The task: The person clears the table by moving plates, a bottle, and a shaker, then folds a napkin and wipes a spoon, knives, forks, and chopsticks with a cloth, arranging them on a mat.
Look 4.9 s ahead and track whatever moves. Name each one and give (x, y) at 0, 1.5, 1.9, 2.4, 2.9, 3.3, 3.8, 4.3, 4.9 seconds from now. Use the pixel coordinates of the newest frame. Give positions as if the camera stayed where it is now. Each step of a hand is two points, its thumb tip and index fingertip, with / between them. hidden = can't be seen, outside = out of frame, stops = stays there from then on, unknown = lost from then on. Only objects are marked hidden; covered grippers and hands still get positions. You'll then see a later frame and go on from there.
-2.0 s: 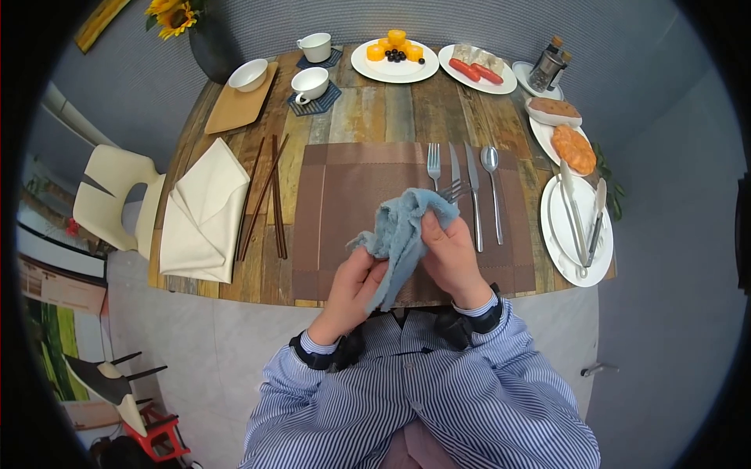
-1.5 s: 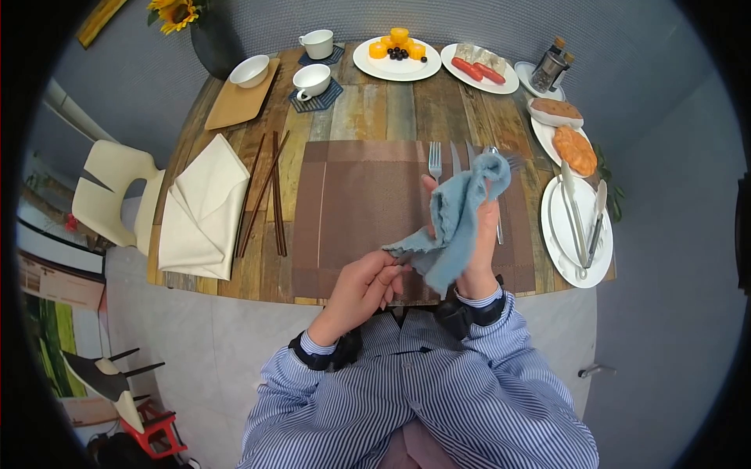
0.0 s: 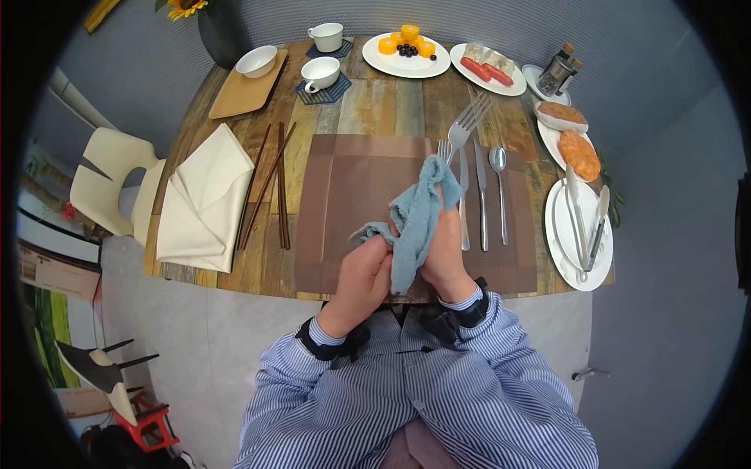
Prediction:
light blue cloth: (417, 217) (395, 272) (402, 270) (437, 287) (498, 270) (487, 275) (480, 272) stops
silver fork: (434, 182) (377, 195) (380, 173) (418, 187) (421, 190) stops
left hand: (395, 257)/(395, 253) (386, 220)/(387, 219) (391, 186)/(387, 192) (425, 189)/(413, 195) (431, 198)/(413, 203) (435, 202)/(416, 207) stops
right hand: (428, 191)/(409, 195) (400, 257)/(384, 232) (411, 252)/(394, 230) (443, 274)/(433, 263) (500, 245)/(485, 234) (489, 253)/(476, 243) (481, 250)/(469, 244) (478, 248)/(466, 244) (485, 240)/(469, 230)

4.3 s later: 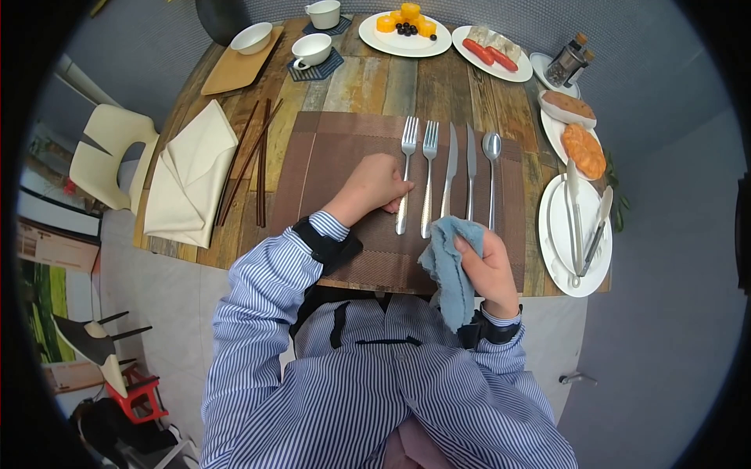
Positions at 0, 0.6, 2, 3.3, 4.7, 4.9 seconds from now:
light blue cloth: (451, 267) (451, 262) (439, 234) (419, 211) (443, 228) (441, 230)
silver fork: (406, 175) (404, 175) (412, 134) stops
pair of dark wooden chopsticks: (242, 163) (242, 163) (242, 163) (242, 163) (231, 178) (228, 179)
pair of dark wooden chopsticks: (262, 164) (262, 164) (270, 167) (330, 165) (264, 169) (264, 169)
left hand: (412, 185)/(395, 196) (413, 186)/(391, 195) (269, 187)/(253, 186) (321, 196)/(325, 199) (224, 202)/(217, 206) (223, 200)/(216, 207)
right hand: (452, 241)/(441, 235) (461, 233)/(446, 219) (454, 204)/(433, 200) (446, 202)/(425, 186) (468, 230)/(450, 217) (459, 223)/(436, 207)

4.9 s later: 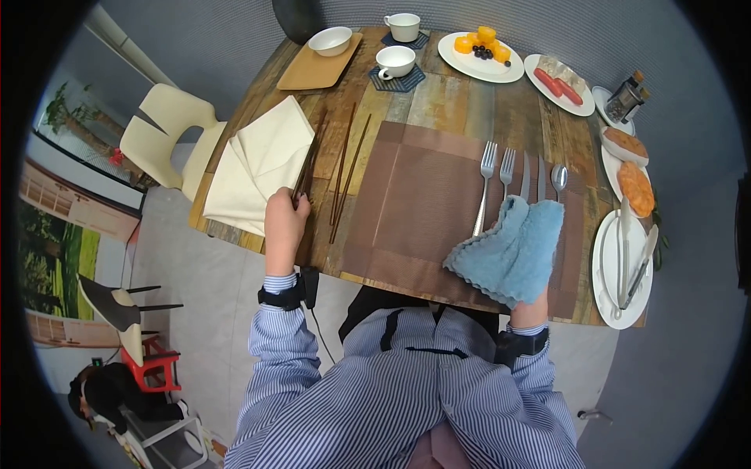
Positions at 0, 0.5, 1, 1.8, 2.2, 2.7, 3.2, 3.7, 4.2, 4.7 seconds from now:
light blue cloth: (514, 252) (522, 225) (507, 223) (497, 227) (499, 228) (503, 227) (524, 226) (495, 230) (523, 221) (485, 237)
pair of dark wooden chopsticks: (304, 176) (477, 226) (468, 243) (479, 238) (479, 245) (479, 244) (493, 239) (492, 231) (491, 235) (489, 227)
left hand: (302, 196)/(293, 202) (426, 272)/(423, 275) (453, 269)/(453, 282) (460, 261)/(462, 273) (449, 268)/(456, 279) (448, 269)/(448, 276) (435, 269)/(439, 266) (442, 273)/(445, 263) (436, 271)/(435, 258) (445, 271)/(450, 273)
right hand: (531, 247)/(511, 230) (547, 219)/(526, 197) (530, 205)/(519, 189) (518, 215)/(502, 202) (520, 212)/(507, 201) (524, 214)/(518, 201) (550, 214)/(538, 198) (514, 217)/(508, 204) (558, 207)/(540, 188) (512, 216)/(493, 199)

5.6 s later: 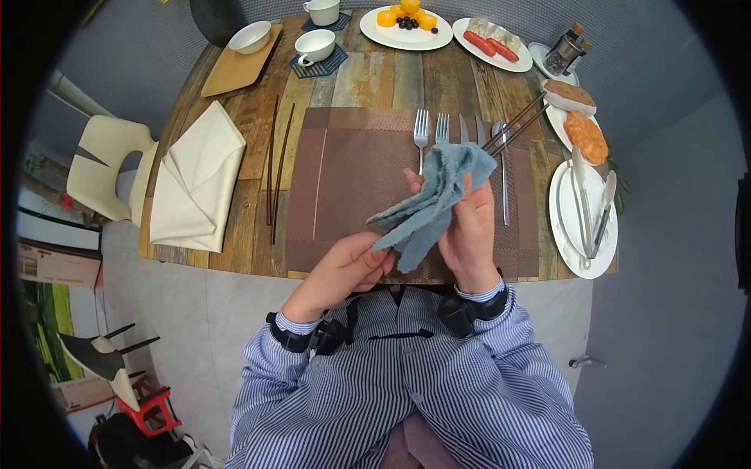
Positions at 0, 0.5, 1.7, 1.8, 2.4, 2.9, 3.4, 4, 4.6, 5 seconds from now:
light blue cloth: (434, 202) (429, 197) (413, 214) (404, 224) (375, 254) (369, 256) (378, 255) (482, 227) stops
pair of dark wooden chopsticks: (455, 182) (462, 170) (451, 119) (424, 109) (350, 153) (315, 138) (329, 130) (388, 173) (390, 179) (390, 179)
left hand: (385, 246)/(386, 269) (374, 237)/(375, 242) (359, 221)/(369, 215) (336, 202)/(350, 189) (360, 171)/(371, 188) (312, 124)/(326, 140) (342, 145)/(352, 151) (400, 184)/(380, 184) (402, 183)/(381, 165) (402, 186)/(382, 168)
right hand: (469, 174)/(442, 154) (456, 175)/(441, 151) (433, 185)/(408, 176) (424, 193)/(398, 186) (375, 227)/(355, 229) (376, 239)/(362, 234) (381, 235)/(366, 235) (499, 198)/(477, 193) (504, 201)/(484, 198) (504, 204)/(483, 201)

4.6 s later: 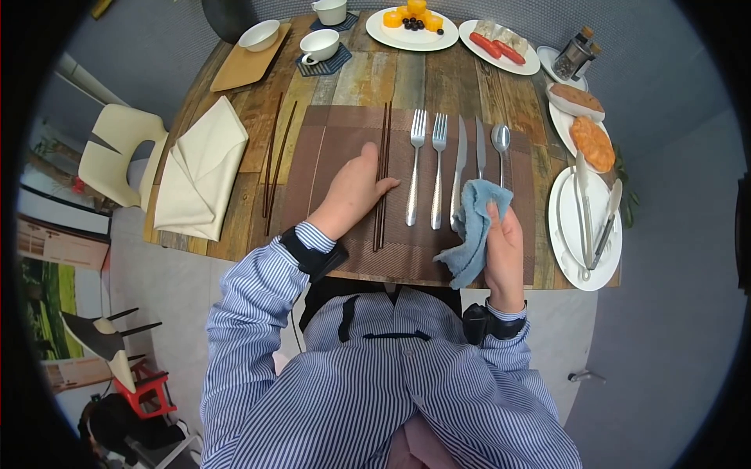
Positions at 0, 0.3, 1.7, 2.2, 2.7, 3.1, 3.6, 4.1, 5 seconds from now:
light blue cloth: (473, 230) (473, 232) (466, 232) (462, 232) (457, 231) (477, 232) (469, 222) (432, 199) (451, 187)
pair of dark wooden chopsticks: (273, 162) (273, 162) (273, 162) (273, 162) (273, 162) (261, 159) (261, 160) (407, 188) (436, 203)
left hand: (394, 181)/(374, 162) (394, 185)/(374, 166) (396, 193)/(388, 151) (394, 192)/(387, 152) (388, 191)/(381, 153) (275, 173)/(259, 168) (263, 180)/(255, 181) (382, 236)/(388, 250) (384, 256)/(379, 270)
right hand: (492, 203)/(473, 199) (492, 206)/(473, 202) (483, 204)/(465, 202) (477, 204)/(459, 198) (475, 203)/(458, 200) (502, 195)/(473, 187) (483, 232)/(482, 210) (446, 190)/(423, 179) (482, 165)/(461, 153)

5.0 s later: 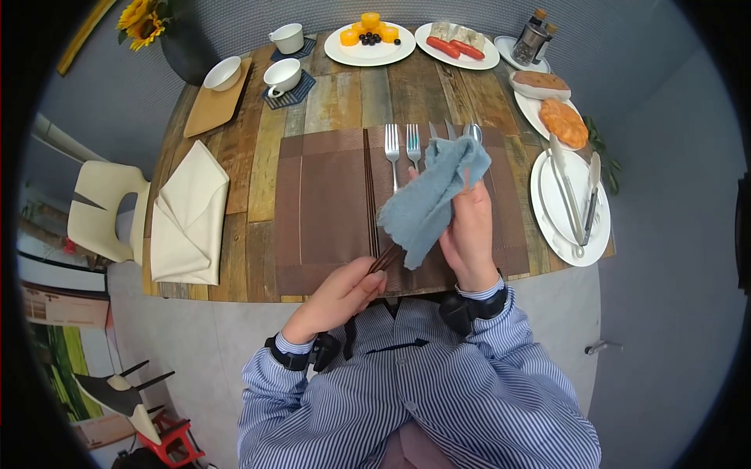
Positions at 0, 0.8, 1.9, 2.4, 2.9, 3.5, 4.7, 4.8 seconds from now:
light blue cloth: (432, 197) (475, 206) (443, 226) (449, 191) (453, 198) (400, 223) (369, 273) (369, 276)
pair of dark wooden chopsticks: (420, 217) (437, 220) (458, 187) (440, 197) (454, 183) (425, 137) (321, 170) (319, 171)
left hand: (380, 273)/(378, 287) (390, 276)/(385, 280) (387, 258)/(389, 264) (367, 267)/(365, 291) (372, 252)/(373, 255) (359, 245)/(369, 247) (318, 187)/(336, 192) (321, 188)/(335, 194)
right hand: (457, 171)/(436, 162) (473, 177)/(454, 179) (446, 194)/(425, 199) (470, 162)/(441, 152) (476, 167)/(439, 156) (405, 199)/(378, 195) (363, 249)/(347, 256) (363, 252)/(348, 258)

